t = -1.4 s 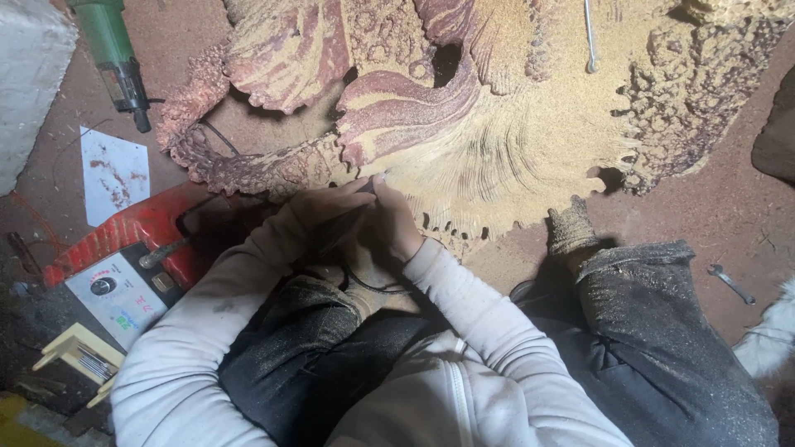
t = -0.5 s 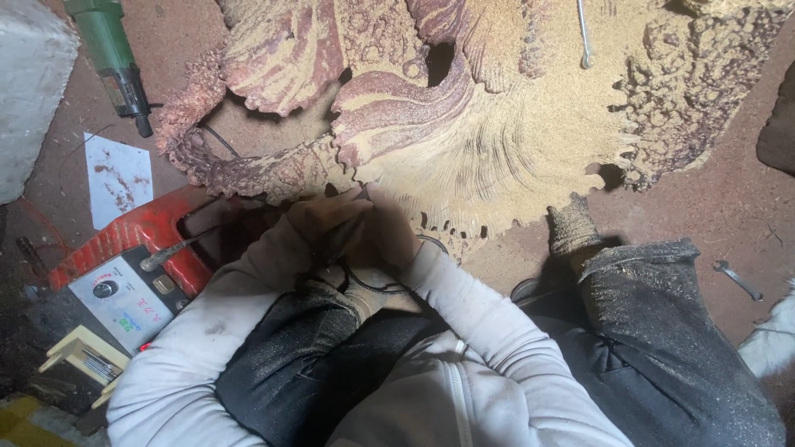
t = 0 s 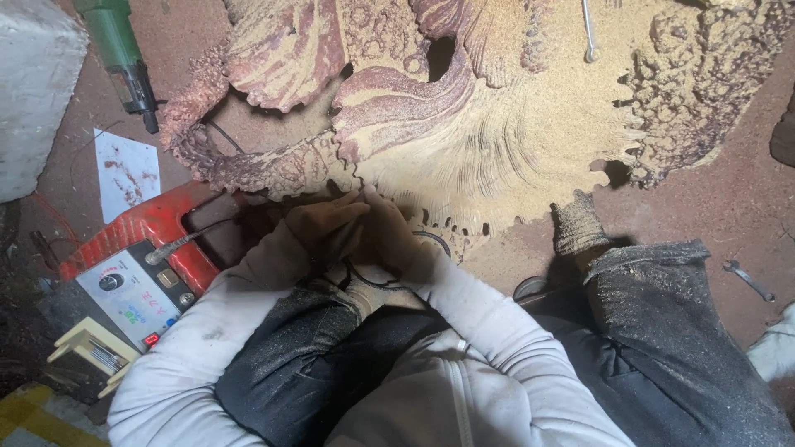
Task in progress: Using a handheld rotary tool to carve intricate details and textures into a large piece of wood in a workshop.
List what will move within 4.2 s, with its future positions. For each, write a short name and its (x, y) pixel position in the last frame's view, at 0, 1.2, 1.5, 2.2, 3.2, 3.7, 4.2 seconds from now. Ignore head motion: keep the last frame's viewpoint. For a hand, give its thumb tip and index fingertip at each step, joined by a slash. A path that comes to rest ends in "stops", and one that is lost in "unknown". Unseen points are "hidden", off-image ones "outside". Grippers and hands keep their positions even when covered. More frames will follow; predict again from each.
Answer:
black handheld rotary carving tool: (340, 237) (350, 182) (349, 176) (342, 185) (333, 191) (328, 198) (322, 203)
left hand: (358, 232)/(368, 204) (376, 175)/(396, 160) (389, 176)/(406, 154) (379, 187)/(390, 163) (366, 186)/(380, 163) (359, 187)/(374, 161) (363, 193)/(374, 170)
right hand: (368, 184)/(347, 208) (369, 169)/(388, 158) (405, 138)/(374, 140) (385, 155)/(366, 156) (365, 180)/(364, 172) (381, 172)/(369, 177) (377, 165)/(356, 175)

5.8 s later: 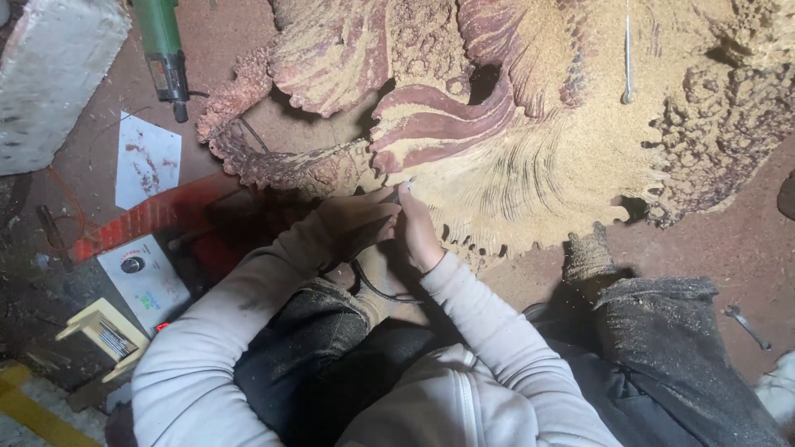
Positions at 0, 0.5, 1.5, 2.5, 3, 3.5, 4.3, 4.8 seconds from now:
black handheld rotary carving tool: (363, 232) (364, 238) (362, 251) (365, 248) (357, 233) (367, 198) (357, 198) (353, 202)
left hand: (391, 230)/(399, 215) (390, 230)/(401, 206) (376, 244)/(390, 220) (389, 238)/(403, 218) (399, 234)/(411, 206) (406, 193)/(414, 182) (398, 199)/(404, 184) (397, 199)/(402, 186)
right hand: (403, 185)/(390, 201) (399, 182)/(378, 200) (383, 200)/(376, 219) (395, 198)/(379, 214) (390, 198)/(387, 208) (424, 176)/(402, 178) (411, 157)/(389, 169) (402, 165)/(379, 177)

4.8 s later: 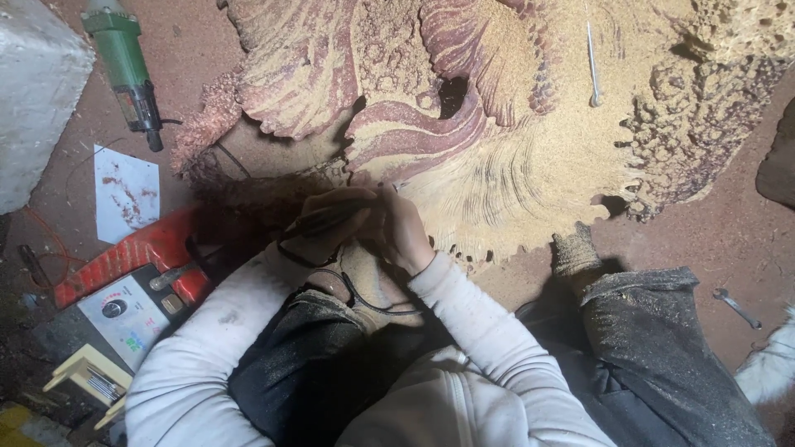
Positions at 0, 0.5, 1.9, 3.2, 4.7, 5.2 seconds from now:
black handheld rotary carving tool: (329, 219) (327, 223) (351, 299) (358, 263) (352, 260) (346, 261)
left hand: (374, 213)/(378, 199) (369, 216)/(373, 200) (378, 272)/(376, 259) (380, 228)/(384, 219) (375, 226)/(377, 220) (370, 228)/(371, 221)
right hand: (377, 177)/(355, 190) (382, 179)/(352, 193) (376, 232)/(370, 245) (396, 210)/(376, 211) (385, 209)/(368, 216) (382, 213)/(363, 221)

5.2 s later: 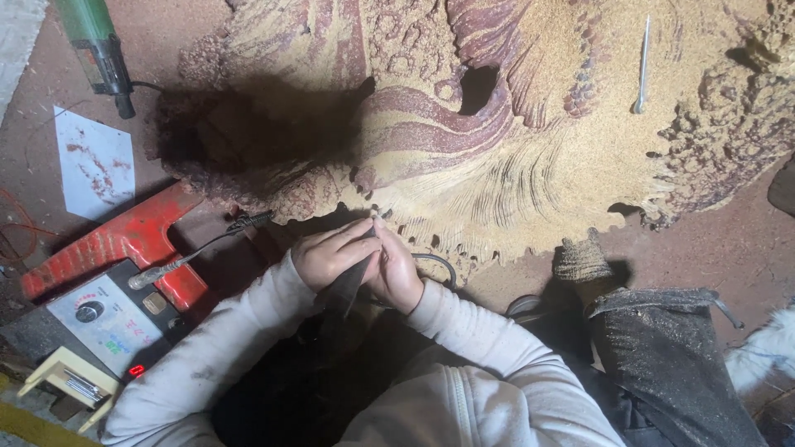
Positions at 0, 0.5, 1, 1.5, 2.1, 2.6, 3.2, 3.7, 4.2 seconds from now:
black handheld rotary carving tool: (348, 278) (351, 283) (349, 284) (344, 284) (333, 283) (340, 251) (347, 223) stops
left hand: (378, 249)/(381, 241) (377, 257)/(381, 250) (376, 256)/(381, 247) (373, 257)/(377, 250) (367, 257)/(371, 249) (386, 241)/(392, 228) (393, 219)/(398, 206) (392, 217)/(396, 205) (388, 218)/(391, 205)
right hand: (388, 218)/(366, 226) (392, 222)/(370, 234) (388, 225)/(367, 234) (384, 226)/(364, 232) (379, 224)/(357, 234) (402, 204)/(384, 215) (410, 183)/(395, 203) (407, 184)/(394, 203) (402, 185)/(389, 201)

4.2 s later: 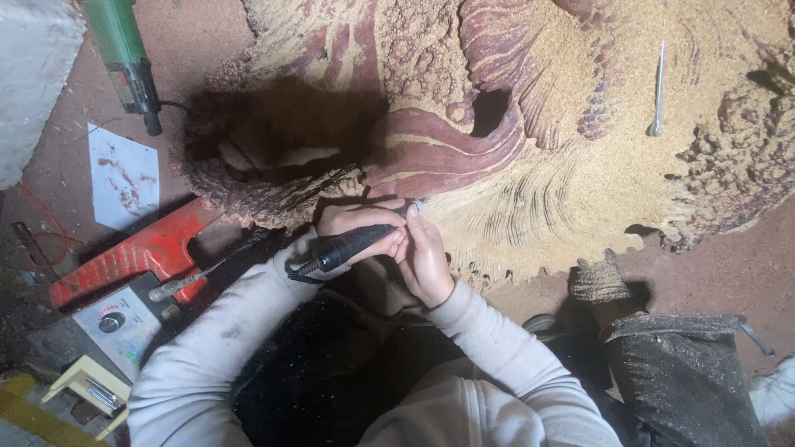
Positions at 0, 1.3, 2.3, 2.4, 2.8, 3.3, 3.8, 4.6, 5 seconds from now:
black handheld rotary carving tool: (354, 242) (345, 250) (340, 258) (339, 258) (339, 263) (339, 281) (342, 277) (335, 280) (334, 306)
left hand: (399, 238)/(403, 226) (389, 242)/(393, 229) (387, 245)/(390, 230) (388, 245)/(390, 232) (387, 244)/(388, 235) (382, 253)/(382, 245) (384, 250)/(386, 247) (376, 254)/(379, 251) (370, 268)/(370, 265)
right hand: (414, 205)/(401, 219) (400, 209)/(382, 218) (389, 210)/(369, 215) (389, 211)/(369, 216) (386, 210)/(366, 220) (380, 221)/(355, 244) (384, 218)/(366, 244) (382, 219)/(356, 246) (379, 243)/(359, 261)

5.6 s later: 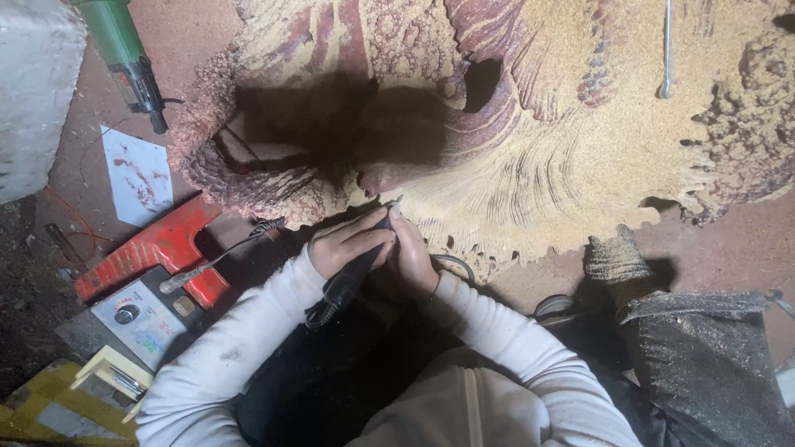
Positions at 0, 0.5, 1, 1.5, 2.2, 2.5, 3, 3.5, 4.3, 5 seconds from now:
black handheld rotary carving tool: (353, 272) (349, 274) (344, 280) (333, 282) (351, 237) (352, 237) (359, 234) (360, 231) (349, 235) (345, 238)
left hand: (388, 238)/(389, 237) (386, 237)/(389, 238) (380, 244)/(383, 244) (370, 255)/(373, 252) (395, 227)/(396, 216) (396, 226)/(398, 218) (403, 223)/(407, 217) (405, 221)/(409, 214) (391, 225)/(396, 214) (386, 226)/(389, 213)
right hand: (398, 209)/(377, 223) (395, 212)/(372, 231) (391, 216)/(372, 239) (381, 223)/(361, 242) (409, 190)/(385, 197) (410, 189)/(388, 199) (421, 192)/(404, 203) (422, 187)/(408, 205) (410, 193)/(395, 206) (400, 193)/(384, 207)

